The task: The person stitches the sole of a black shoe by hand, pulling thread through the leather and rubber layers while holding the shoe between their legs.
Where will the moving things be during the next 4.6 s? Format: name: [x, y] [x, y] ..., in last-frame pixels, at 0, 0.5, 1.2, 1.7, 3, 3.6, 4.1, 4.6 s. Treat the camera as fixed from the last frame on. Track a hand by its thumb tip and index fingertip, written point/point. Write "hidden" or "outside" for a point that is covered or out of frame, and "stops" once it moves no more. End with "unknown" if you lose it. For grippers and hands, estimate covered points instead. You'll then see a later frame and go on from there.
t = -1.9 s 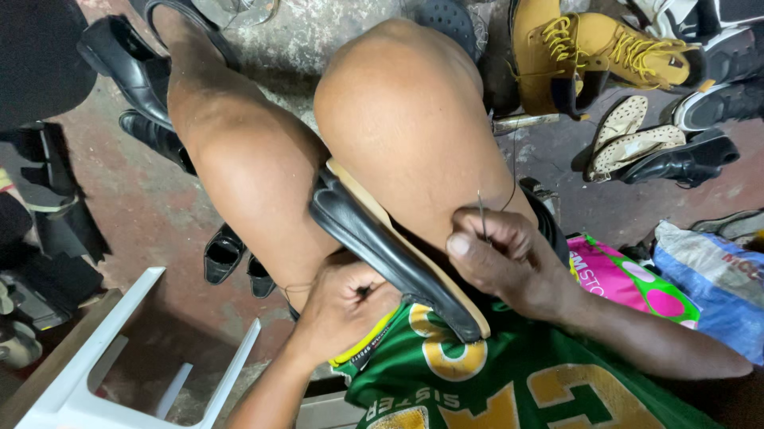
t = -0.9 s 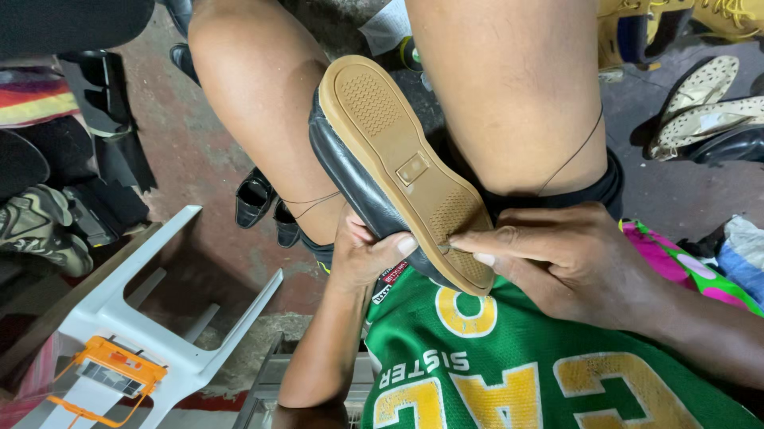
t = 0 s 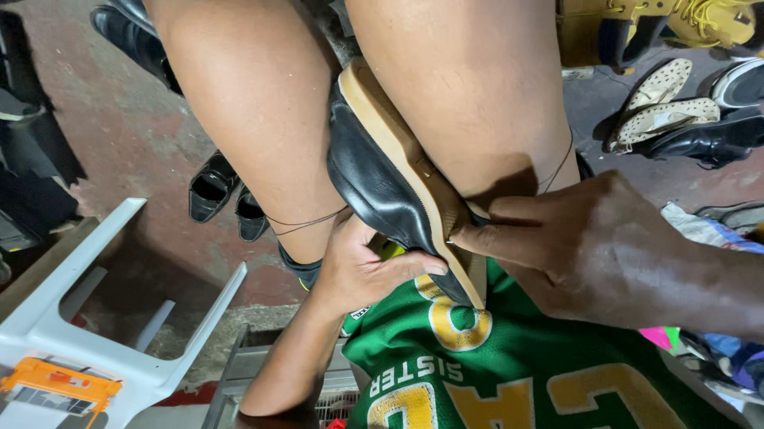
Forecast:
black leather shoe with tan sole: [401, 185] [405, 178] [435, 187] [439, 191] [416, 183] [425, 197] [424, 197] [472, 260]
stitching awl: [460, 243] [485, 230] [520, 213] [508, 226] [474, 232] [499, 233] [533, 222] [567, 211]
black thread: [304, 223] [304, 223] [308, 218] [299, 223] [290, 215] [301, 211] [296, 220] [523, 215]
left hand: [441, 266]/[425, 232] [436, 253]/[430, 226] [379, 240]/[371, 222] [389, 202]/[401, 207] [417, 226]/[423, 239] [422, 243]/[433, 236] [424, 243]/[433, 227] [459, 256]/[405, 214]
right hand: [505, 256]/[463, 230] [504, 234]/[487, 234] [525, 215]/[507, 205] [526, 231]/[504, 215] [532, 262]/[493, 225] [497, 252]/[514, 236] [504, 237]/[534, 208] [549, 230]/[617, 222]

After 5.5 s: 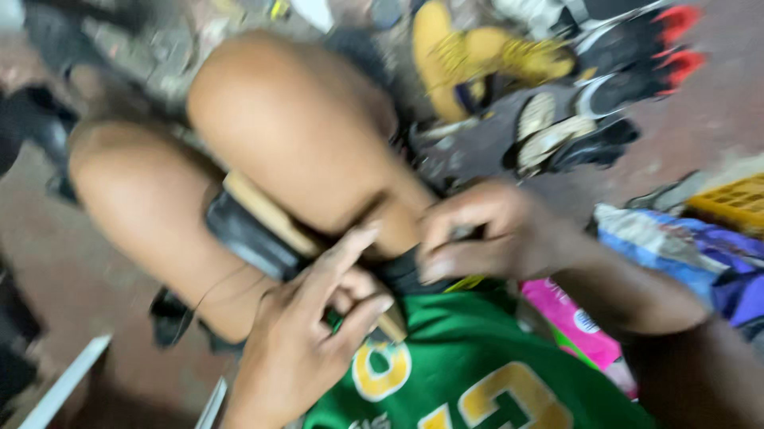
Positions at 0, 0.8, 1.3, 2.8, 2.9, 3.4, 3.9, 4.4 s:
black leather shoe with tan sole: [292, 253] [292, 253] [292, 253] [291, 245] [297, 247] [310, 271] [327, 221] [301, 255]
stitching awl: [466, 234] hidden hidden [406, 248] [407, 254] [431, 247] [433, 236] [434, 225]
black thread: [388, 244] [397, 239] [374, 250] [201, 264] [212, 261] [235, 269] [273, 225] [202, 263]
left hand: [376, 306]/[369, 232] [370, 314]/[319, 222] [353, 295]/[339, 240] [279, 272]/[272, 253] [319, 270]/[309, 263] [347, 271]/[350, 265] [380, 222]/[374, 218] [323, 270]/[325, 260]
right hand: [432, 269]/[435, 268] [569, 113]/[577, 88] [414, 249]/[385, 222] [379, 290]/[361, 230] [385, 293]/[363, 227] [405, 306]/[383, 197] [312, 192]/[305, 162] [434, 188]/[419, 207]

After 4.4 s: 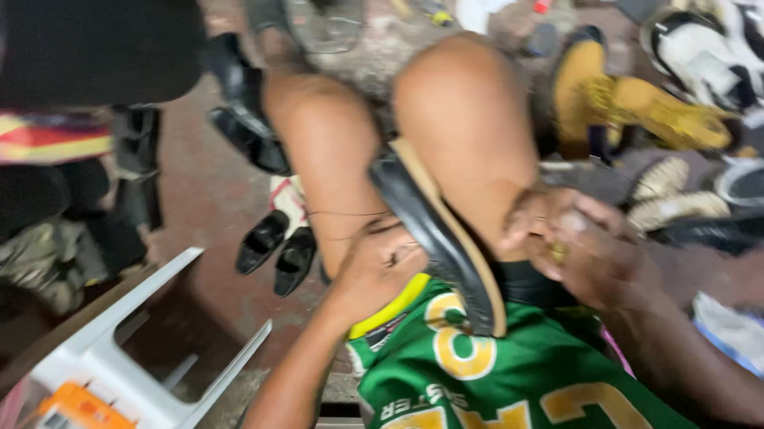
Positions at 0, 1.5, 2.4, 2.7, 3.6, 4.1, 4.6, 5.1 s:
black leather shoe with tan sole: [442, 235] [427, 214] [419, 201] [412, 197] [435, 193] [442, 195] [450, 198] [436, 200]
stitching awl: [557, 249] [499, 260] [472, 258] [467, 258] [507, 236] [528, 233] [538, 228] [514, 238]
black thread: [340, 216] [347, 201] [347, 201] [347, 201] [366, 246] [369, 230] [360, 198] [364, 203]
left hand: [428, 257]/[433, 248] [427, 272]/[432, 245] [452, 281]/[449, 257] [457, 278]/[443, 246] [321, 238]/[331, 246] [341, 245]/[332, 228] [396, 265]/[388, 233] [353, 222]/[375, 225]
right hand: [571, 213]/[546, 227] [510, 273]/[490, 245] [510, 267]/[471, 246] [500, 269]/[473, 251] [506, 239]/[493, 232] [518, 240]/[502, 235] [533, 240]/[513, 232] [514, 242]/[497, 238]

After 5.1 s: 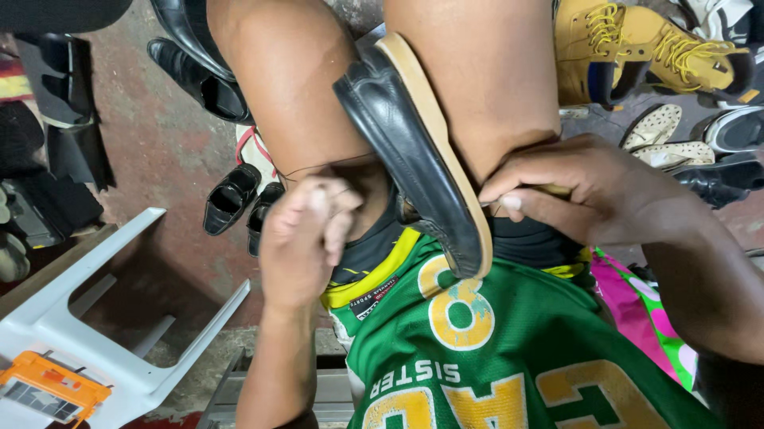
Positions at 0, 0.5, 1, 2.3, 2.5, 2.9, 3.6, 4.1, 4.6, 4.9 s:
stitching awl: [511, 199] hidden hidden [545, 208] [529, 207] [643, 235] hidden hidden hidden [539, 220]
black thread: [328, 164] [326, 170] [326, 165] [516, 199] [526, 199] [527, 215] [519, 184] [503, 196] [489, 189] [506, 194]
left hand: [319, 187]/[346, 190] [418, 220]/[429, 208] [418, 222]/[427, 212] [504, 246]/[488, 205] [496, 212]/[495, 194] [457, 229]/[479, 175] [503, 261]/[490, 140] [507, 256]/[487, 122] [485, 258]/[459, 164] [378, 207]/[394, 195]
right hand: [511, 205]/[491, 199] [511, 240]/[477, 208] [522, 228]/[490, 203] [533, 220]/[580, 212] [523, 223]/[552, 208] [615, 270]/[601, 264] [532, 188]/[520, 164] [526, 223]/[515, 175] [538, 212]/[528, 166] [531, 228]/[507, 182]

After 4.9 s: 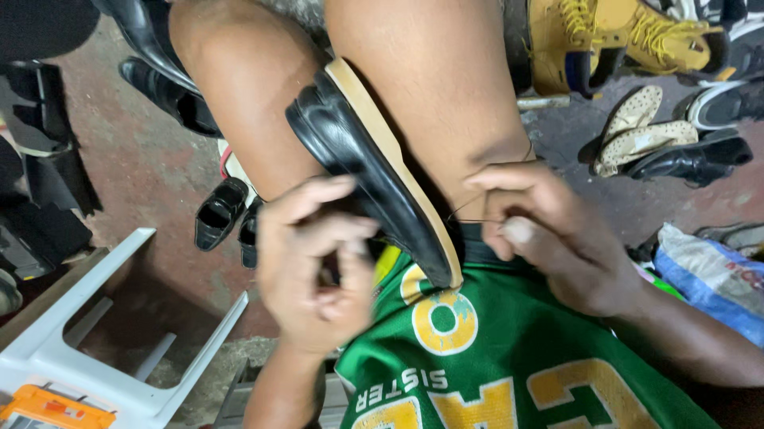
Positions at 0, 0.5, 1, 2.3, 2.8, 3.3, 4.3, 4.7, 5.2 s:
black leather shoe with tan sole: [380, 173] [377, 168] [378, 173] [397, 251] [383, 174] [372, 186] [362, 194] [360, 209] [354, 202]
stitching awl: [507, 223] [485, 221] [473, 228] hidden hidden [523, 207] [501, 195] [420, 271] [423, 259]
black thread: [466, 205] [320, 238] [312, 216] [325, 191] [307, 186] [277, 180] [519, 178] stops
left hand: [347, 225]/[359, 213] [234, 250]/[266, 264] [219, 201]/[196, 243] [420, 227]/[385, 229] [324, 185]/[332, 181] [372, 229]/[348, 228] [408, 249]/[402, 228] [375, 275]/[378, 232] [385, 271]/[385, 235]
right hand: [500, 232]/[473, 187] [436, 259]/[443, 192] [423, 258]/[428, 191] unknown

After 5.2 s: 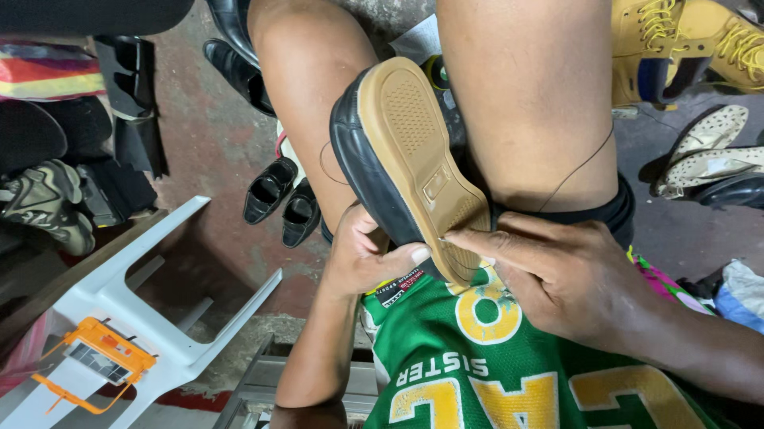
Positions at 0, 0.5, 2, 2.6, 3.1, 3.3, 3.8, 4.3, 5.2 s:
black leather shoe with tan sole: [408, 173] [414, 162] [456, 153] [431, 156] [428, 157] [423, 156] [420, 158] [433, 157] [417, 148]
stitching awl: [466, 244] [468, 224] [545, 184] [493, 214] [481, 219] hidden hidden hidden [552, 209]
black thread: [579, 169] [579, 169] [338, 150] [337, 143] [338, 144] [335, 146] [336, 149] [342, 153] [531, 203]
left hand: [424, 252]/[429, 217] [451, 253]/[435, 214] [409, 228]/[394, 216] [426, 206]/[438, 195] [434, 216]/[438, 213] [433, 217]/[438, 217] [431, 222]/[434, 210] [422, 218]/[432, 204] [504, 230]/[504, 208]
right hand: [499, 258]/[459, 227] [504, 227]/[466, 217] [527, 197]/[518, 189] [505, 223]/[491, 209] [515, 237]/[488, 210] [520, 237]/[492, 212] [510, 231]/[490, 210] [498, 232]/[549, 216] [536, 228]/[589, 214]

